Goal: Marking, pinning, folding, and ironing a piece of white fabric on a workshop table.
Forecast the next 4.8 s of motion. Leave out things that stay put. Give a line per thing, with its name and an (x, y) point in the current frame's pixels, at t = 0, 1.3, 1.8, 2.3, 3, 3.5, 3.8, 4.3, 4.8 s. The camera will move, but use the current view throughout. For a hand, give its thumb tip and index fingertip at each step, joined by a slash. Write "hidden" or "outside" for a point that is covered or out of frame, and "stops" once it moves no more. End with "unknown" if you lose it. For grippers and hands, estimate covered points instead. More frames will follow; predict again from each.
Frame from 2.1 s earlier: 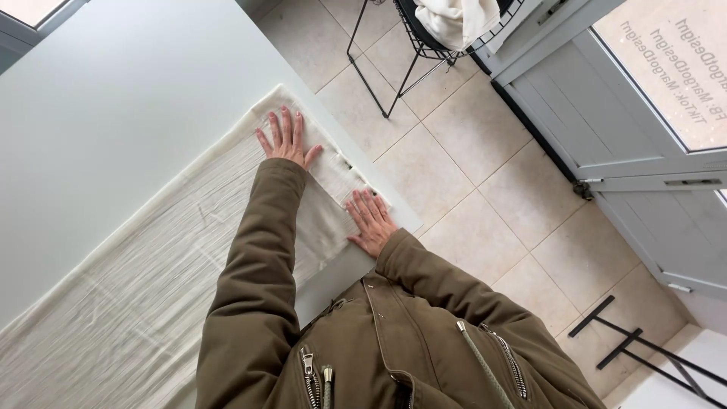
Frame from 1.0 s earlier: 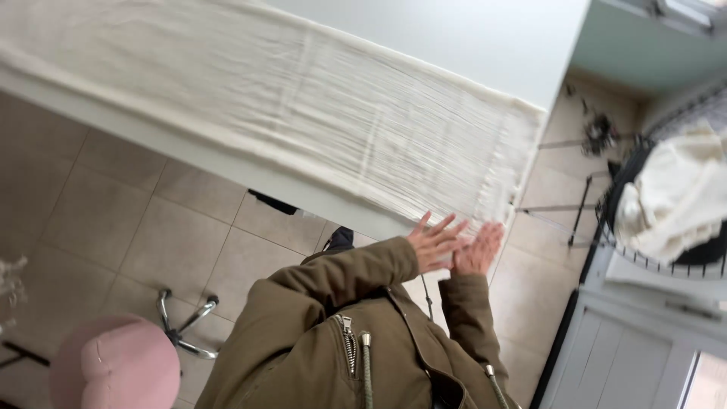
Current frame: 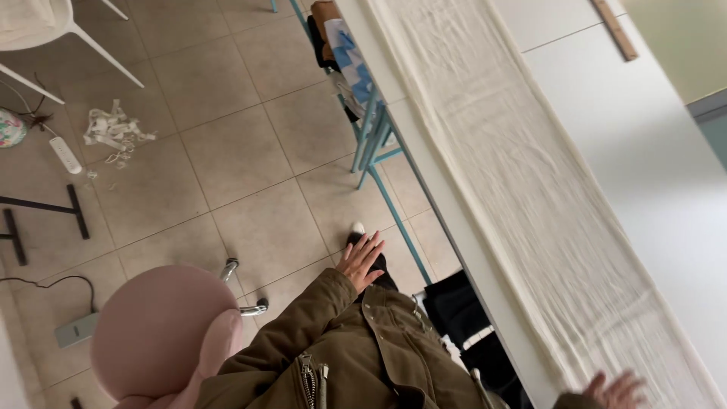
left hand: (382, 270)/(384, 241) outside unknown
right hand: (593, 344)/(624, 341) outside outside outside outside outside outside outside outside

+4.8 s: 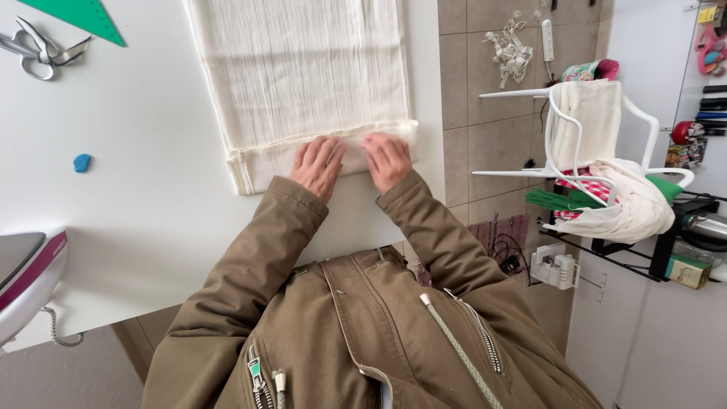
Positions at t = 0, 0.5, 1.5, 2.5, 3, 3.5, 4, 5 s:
white and pink iron: (28, 278) (28, 278) (28, 278) (128, 339) (270, 201) (262, 197) (264, 198) (299, 190)
left hand: (330, 166)/(339, 142) (302, 191)/(301, 155) (192, 341)/(154, 347) (168, 350)/(166, 330) (227, 212)/(219, 184) (226, 186)/(224, 164) (225, 188)/(220, 167) (264, 175)/(253, 142)
right hand: (371, 151)/(367, 139) (361, 169)/(365, 132) (144, 321)/(103, 294) (162, 390)/(141, 354) (267, 206)/(271, 199) (259, 200)/(266, 199) (260, 199)/(269, 199) (300, 186)/(305, 190)

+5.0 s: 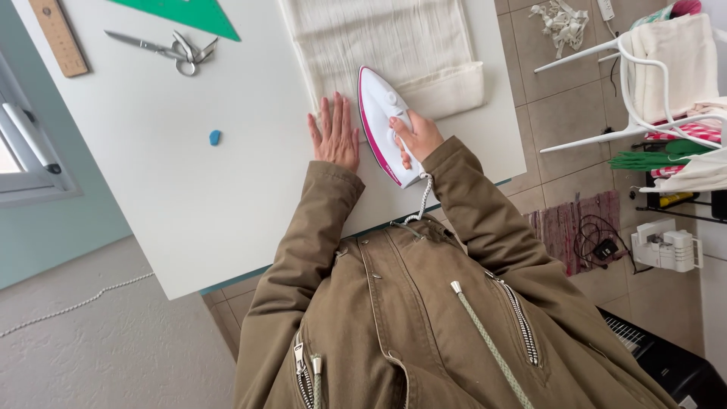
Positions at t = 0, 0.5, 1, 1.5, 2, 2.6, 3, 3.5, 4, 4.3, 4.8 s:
white and pink iron: (389, 126) (388, 116) (416, 111) (424, 107) (429, 112) (465, 97) (462, 98) (465, 98) (499, 83) stops
left hand: (354, 126)/(345, 95) (355, 127)/(343, 97) (360, 126)/(347, 94) (389, 116)/(383, 83) (390, 117)/(384, 84) (413, 112)/(408, 79) (423, 109)/(424, 77) (422, 107)/(426, 75) (441, 100)/(446, 68) (445, 103)/(447, 68) (451, 101)/(453, 67)
right hand: (391, 117)/(394, 127) (391, 115)/(394, 124) (420, 104)/(419, 115) (428, 102)/(428, 115) (431, 104)/(430, 116) (473, 89)/(468, 103) (466, 88)/(463, 104) (470, 88)/(466, 102) (513, 74)/(504, 88) (495, 75)/(488, 92) (495, 76)/(491, 89)

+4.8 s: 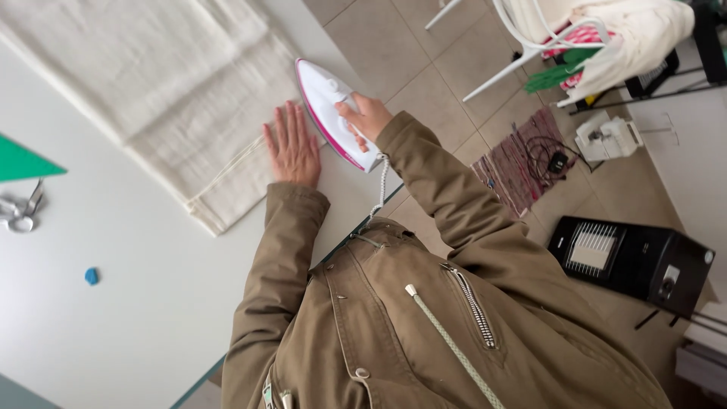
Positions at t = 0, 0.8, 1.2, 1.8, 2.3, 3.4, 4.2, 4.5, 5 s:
white and pink iron: (336, 114) (338, 113) (338, 114) (339, 113) (350, 99) (330, 116) (245, 192) (291, 149) (328, 114)
left hand: (315, 135)/(299, 105) (314, 136)/(298, 106) (314, 136)/(298, 106) (311, 135)/(295, 105) (298, 142)/(279, 113) (263, 178)/(239, 154) (222, 214)/(201, 192) stops
right hand: (336, 105)/(342, 114) (337, 105)/(344, 114) (337, 104)/(347, 116) (336, 104)/(343, 115) (348, 93)/(355, 105) (329, 107)/(338, 119) (242, 189)/(256, 189) (287, 144)/(297, 147) (328, 102)/(336, 114)

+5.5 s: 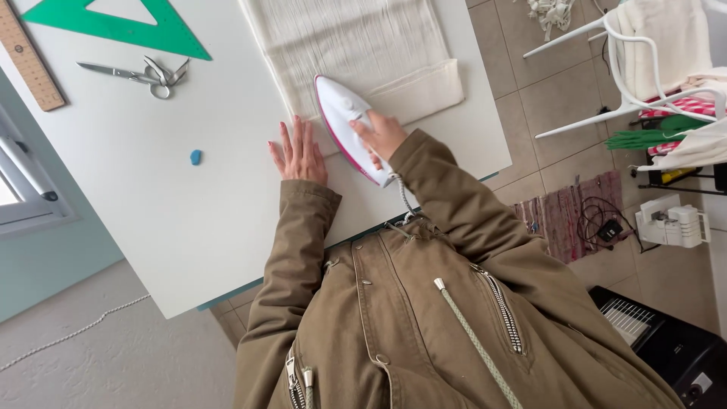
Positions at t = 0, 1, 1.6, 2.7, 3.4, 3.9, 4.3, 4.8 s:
white and pink iron: (352, 130) (467, 89) (363, 124) (392, 120) (444, 104) (468, 97) (302, 137) (137, 260)
left hand: (313, 147)/(304, 121) (315, 150)/(308, 127) (316, 149)/(309, 126) (315, 151)/(307, 131) (318, 153)/(310, 126) (313, 153)/(302, 129) (353, 235)/(356, 212) (219, 330)/(217, 337)
right hand: (356, 121)/(360, 126) (471, 76)/(469, 92) (363, 124)/(368, 126) (394, 119)/(397, 123) (444, 98)/(443, 105) (469, 91)/(466, 103) (319, 178)/(299, 150) (175, 287)/(152, 277)

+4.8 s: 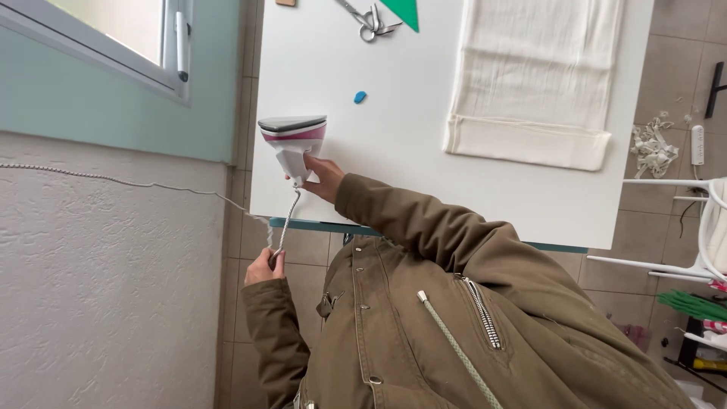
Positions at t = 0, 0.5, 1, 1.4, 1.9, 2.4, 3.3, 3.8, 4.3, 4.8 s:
long white fabric: (534, 82) (534, 82) (534, 82) (541, 87) (535, 127) stops
left hand: (284, 251)/(276, 257) (275, 248)/(265, 232) (438, 187)/(440, 167) (485, 142)/(480, 116) (471, 199)/(472, 192) (478, 187)/(461, 148) (513, 204)/(516, 165) (521, 211)/(527, 171) (543, 205)/(544, 165) (562, 207)/(573, 177)
right hand: (296, 187)/(287, 167) (286, 183)/(286, 168) (495, 146)/(496, 131) (596, 152)/(613, 132) (619, 212)/(622, 205) (479, 160)/(485, 152) (519, 162)/(521, 155) (552, 167)/(556, 163) (547, 169)/(549, 163) (567, 203)/(565, 197)

